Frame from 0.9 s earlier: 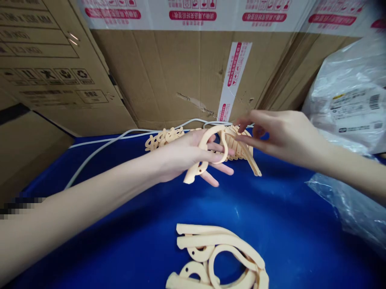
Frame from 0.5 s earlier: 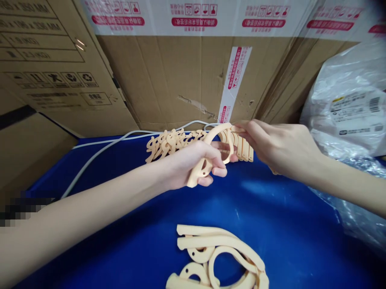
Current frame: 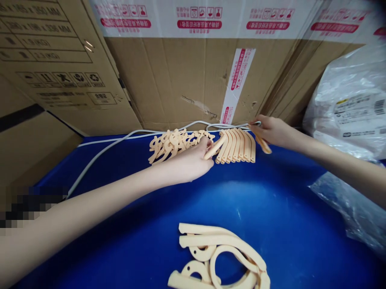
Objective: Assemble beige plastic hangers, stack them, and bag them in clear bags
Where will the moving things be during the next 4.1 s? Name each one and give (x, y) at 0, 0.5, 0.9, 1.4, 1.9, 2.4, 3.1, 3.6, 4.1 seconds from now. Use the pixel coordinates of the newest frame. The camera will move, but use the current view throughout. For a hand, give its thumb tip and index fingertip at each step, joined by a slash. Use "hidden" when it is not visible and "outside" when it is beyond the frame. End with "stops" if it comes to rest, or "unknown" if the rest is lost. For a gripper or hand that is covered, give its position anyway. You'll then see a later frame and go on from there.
beige hanger piece with hook: (214, 148) (224, 154) (223, 151) (224, 151) (223, 142) (214, 130) (217, 131) (219, 142) (233, 125)
beige curved hanger arm: (261, 140) (246, 141) (251, 145) (252, 144) (255, 142) (251, 144) stops
left hand: (209, 166)/(212, 155) (215, 171)/(217, 163) (216, 167)/(218, 159) (221, 167)/(219, 160) (221, 156)/(219, 149) (225, 136)/(225, 134) (235, 114)/(230, 134) (226, 101)/(215, 132) (221, 111)/(200, 141)
right hand: (249, 126)/(249, 131) (246, 130)/(244, 131) (250, 128)/(248, 128) (241, 135)/(242, 130) (252, 137)/(253, 128) (250, 138)/(250, 130) (246, 134)/(245, 134) (219, 142)/(221, 151) (238, 121)/(233, 119)

